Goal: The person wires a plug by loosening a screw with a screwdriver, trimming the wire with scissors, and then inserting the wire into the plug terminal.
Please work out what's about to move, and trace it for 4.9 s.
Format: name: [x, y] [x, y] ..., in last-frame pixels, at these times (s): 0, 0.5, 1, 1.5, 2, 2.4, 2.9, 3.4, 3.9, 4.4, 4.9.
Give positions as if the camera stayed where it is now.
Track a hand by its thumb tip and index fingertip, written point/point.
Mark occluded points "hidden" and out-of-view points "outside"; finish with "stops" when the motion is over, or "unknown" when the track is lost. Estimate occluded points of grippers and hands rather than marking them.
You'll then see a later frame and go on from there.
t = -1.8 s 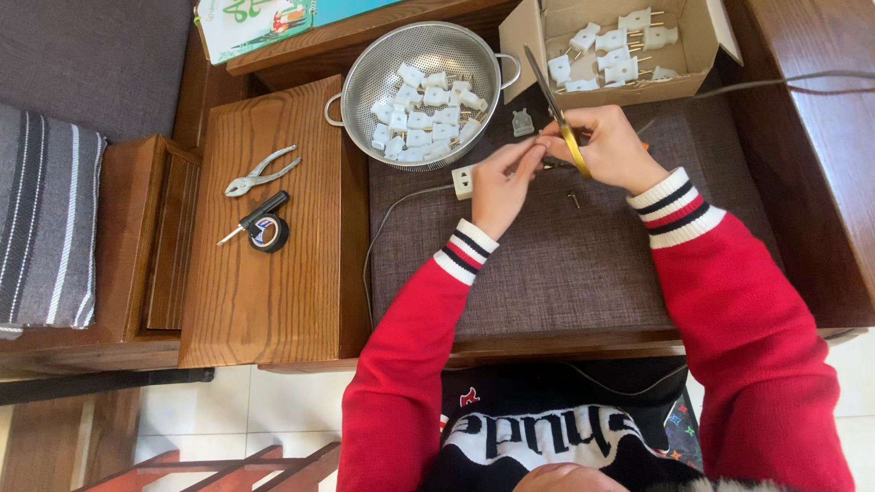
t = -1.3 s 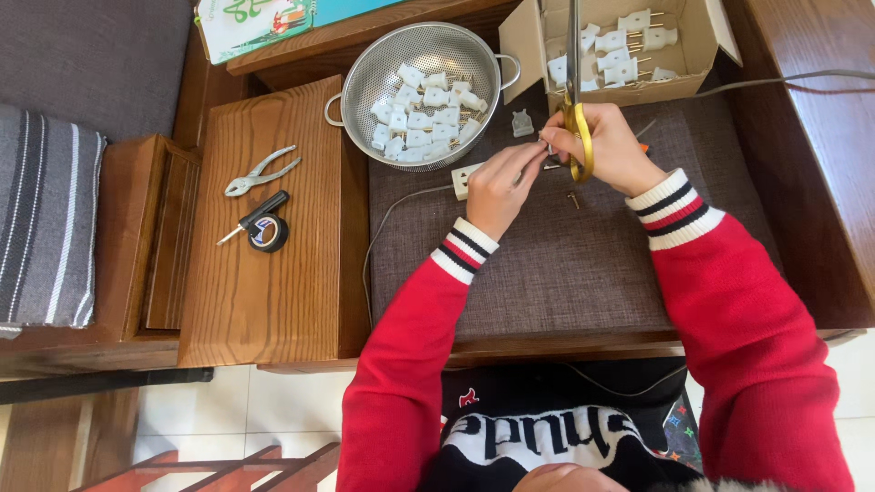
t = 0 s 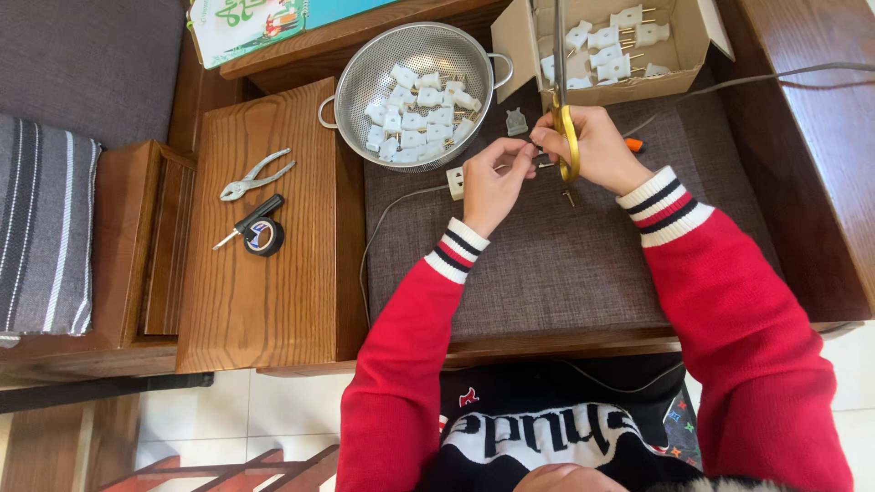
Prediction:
gold-handled scissors: [561, 107] [561, 107] [574, 105] [588, 95] [606, 78] [597, 83] [608, 96] [618, 128] [596, 137] [618, 136] [604, 142]
gray electrical cord: [533, 146] [530, 145] [535, 141] [539, 135] [523, 149] [508, 138] [508, 128] [522, 135] [527, 137] stops
left hand: [530, 149]/[535, 148] [528, 146]/[534, 144] [530, 142]/[535, 142] [542, 150]/[536, 132] [515, 136]/[524, 132] [501, 130]/[515, 140] [515, 145]/[512, 131] [517, 145]/[520, 132] [527, 149]/[530, 138] [522, 142]/[524, 132] [528, 149]/[529, 146]
right hand: [536, 137]/[535, 134] [530, 131]/[533, 131] [535, 127]/[539, 129] [538, 132]/[544, 146] [586, 106]/[621, 103] [579, 113]/[623, 107] [599, 120]/[655, 98] [622, 151]/[670, 113] [586, 159]/[655, 141] [618, 169]/[690, 144] [598, 168]/[657, 153]

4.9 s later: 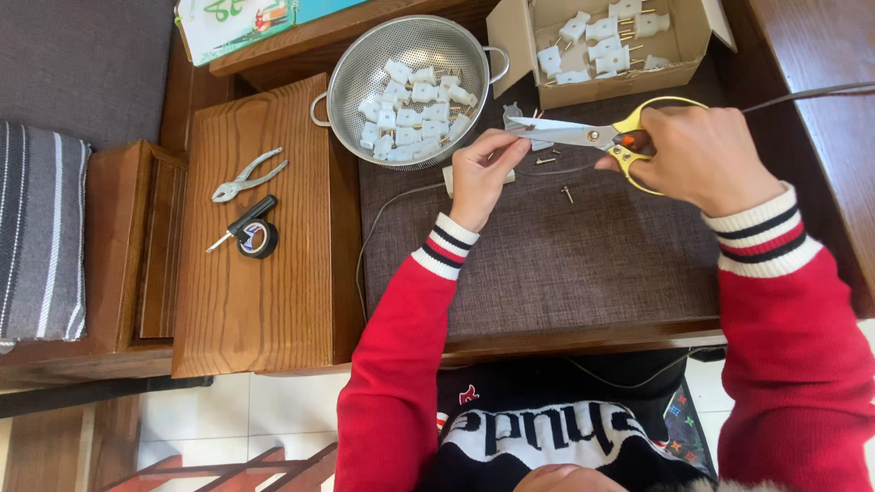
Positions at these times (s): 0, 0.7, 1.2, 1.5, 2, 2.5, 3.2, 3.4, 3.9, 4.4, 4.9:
gold-handled scissors: [604, 137] [614, 136] [663, 121] [663, 131] [656, 140] [661, 139] [661, 143] stops
gray electrical cord: [528, 133] [529, 129] [535, 131] [536, 134] [542, 144] [542, 143] [544, 145] stops
left hand: [527, 145]/[528, 142] [521, 143]/[522, 126] [526, 143]/[528, 132] [526, 144]/[528, 134] [536, 151]/[539, 142] [536, 151]/[538, 141] [537, 152]/[540, 143] stops
right hand: [598, 164]/[659, 148] [641, 173]/[682, 146] [684, 159]/[761, 133] [691, 157]/[766, 138] [680, 173]/[757, 153] [692, 167]/[756, 149] [692, 174]/[756, 154] [693, 175]/[759, 157] stops

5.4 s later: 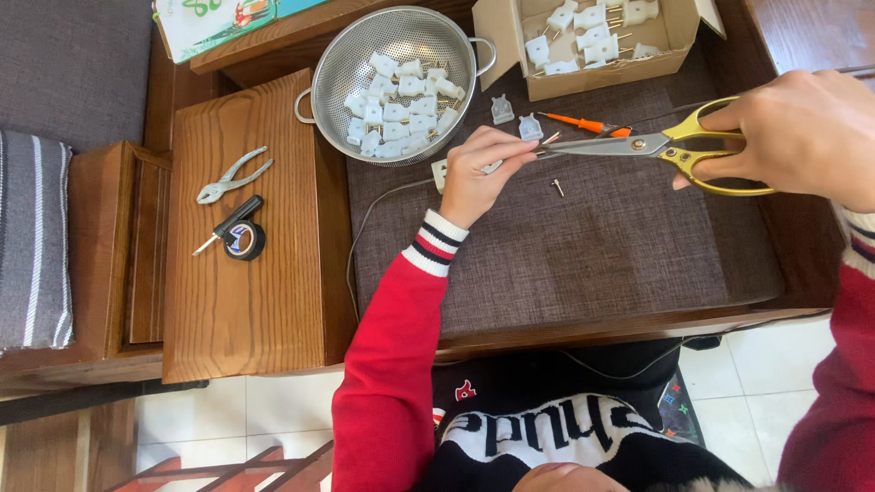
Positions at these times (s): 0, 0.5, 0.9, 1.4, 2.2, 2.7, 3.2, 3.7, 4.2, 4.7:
gold-handled scissors: [651, 144] [651, 141] [649, 141] [645, 140] [636, 139] [626, 201] [634, 201] stops
gray electrical cord: [539, 146] [539, 145] [538, 145] [535, 143] [530, 138] [518, 127] [527, 141] [522, 136] [521, 139] [518, 153]
left hand: [533, 155]/[535, 145] [532, 155]/[532, 144] [531, 154]/[531, 148] [529, 155]/[529, 148] [527, 150]/[524, 140] [513, 137]/[515, 124] [534, 157]/[529, 127] [517, 141]/[519, 130] [516, 134]/[517, 130] [519, 145]/[530, 149]
right hand: [678, 182]/[713, 158] [684, 182]/[698, 149] [685, 172]/[688, 155] [677, 174]/[688, 150] [664, 181]/[717, 139] [640, 233]/[677, 219] [552, 159]/[548, 134] [530, 137]/[524, 133] [529, 135]/[530, 136] [524, 153]/[527, 156]

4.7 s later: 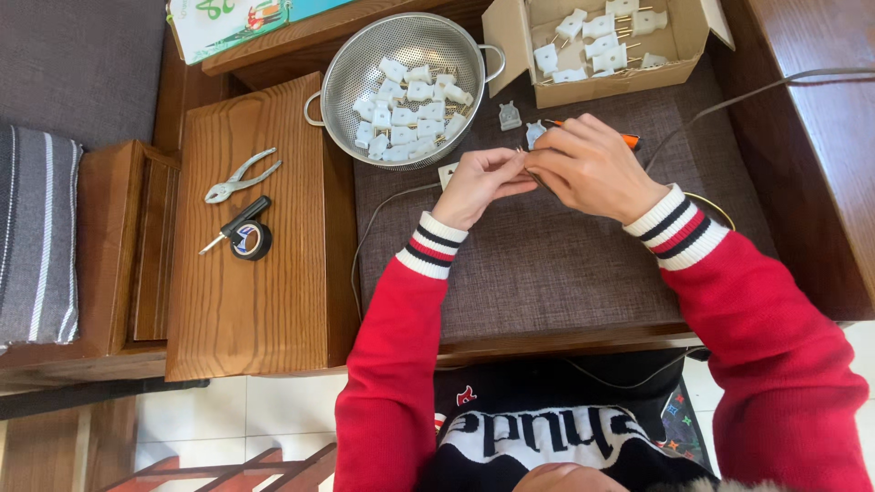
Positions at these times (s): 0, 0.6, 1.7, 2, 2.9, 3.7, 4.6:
gray electrical cord: [525, 160] [477, 137] [524, 149] [543, 167] [482, 136] [525, 134] [530, 133]
left hand: [527, 152]/[537, 156] [460, 116]/[472, 119] [524, 150]/[526, 132] [541, 162]/[540, 149] [523, 151]/[516, 135] [521, 139]/[526, 128] [522, 156]/[520, 159]
right hand: [531, 161]/[534, 163] [532, 207]/[524, 214] [534, 156]/[532, 155] [373, 211]/[371, 210] [471, 132]/[473, 122] [531, 124]/[530, 126] [533, 116]/[532, 123]

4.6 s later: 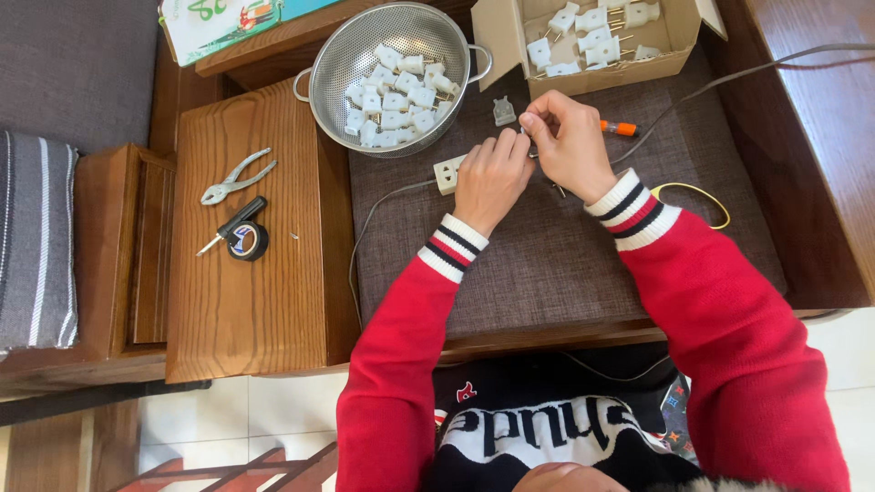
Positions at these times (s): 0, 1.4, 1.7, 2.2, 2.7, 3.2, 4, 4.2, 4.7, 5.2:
left hand: [517, 153]/[516, 156] [527, 148]/[519, 158] [544, 149]/[525, 158] [523, 148]/[516, 153] [519, 127]/[518, 134] [517, 139]/[522, 143] [519, 139]/[519, 139] [525, 142]/[522, 148] [532, 154]/[529, 152] [499, 129]/[497, 131]
right hand: [527, 113]/[527, 119] [528, 109]/[526, 136] [534, 104]/[523, 130] [530, 98]/[508, 119] [525, 106]/[501, 112] [525, 110]/[496, 112] [525, 110]/[490, 114] [524, 113]/[490, 122] [530, 106]/[501, 120] [526, 122]/[550, 135]

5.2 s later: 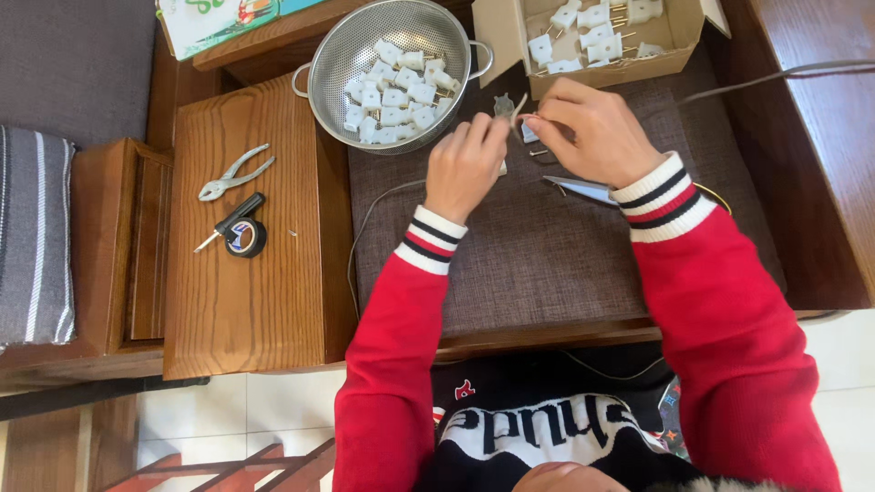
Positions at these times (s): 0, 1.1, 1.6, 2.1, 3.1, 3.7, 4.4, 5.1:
gray electrical cord: [515, 120] [547, 145] [546, 146] [546, 148] [548, 138] [559, 144] [552, 144] [533, 146]
left hand: [500, 126]/[498, 128] [532, 156]/[543, 138] [529, 157]/[533, 151] [528, 157]/[535, 156] [543, 152]/[535, 163] [548, 159]/[540, 172] [538, 144]/[547, 132] [532, 142]/[536, 141]
right hand: [528, 119]/[551, 132] [564, 151]/[574, 162] [551, 162]/[575, 164] [557, 153]/[574, 152] [549, 129]/[576, 161] [562, 118]/[585, 156] [551, 138]/[558, 171] [533, 159]/[532, 151]

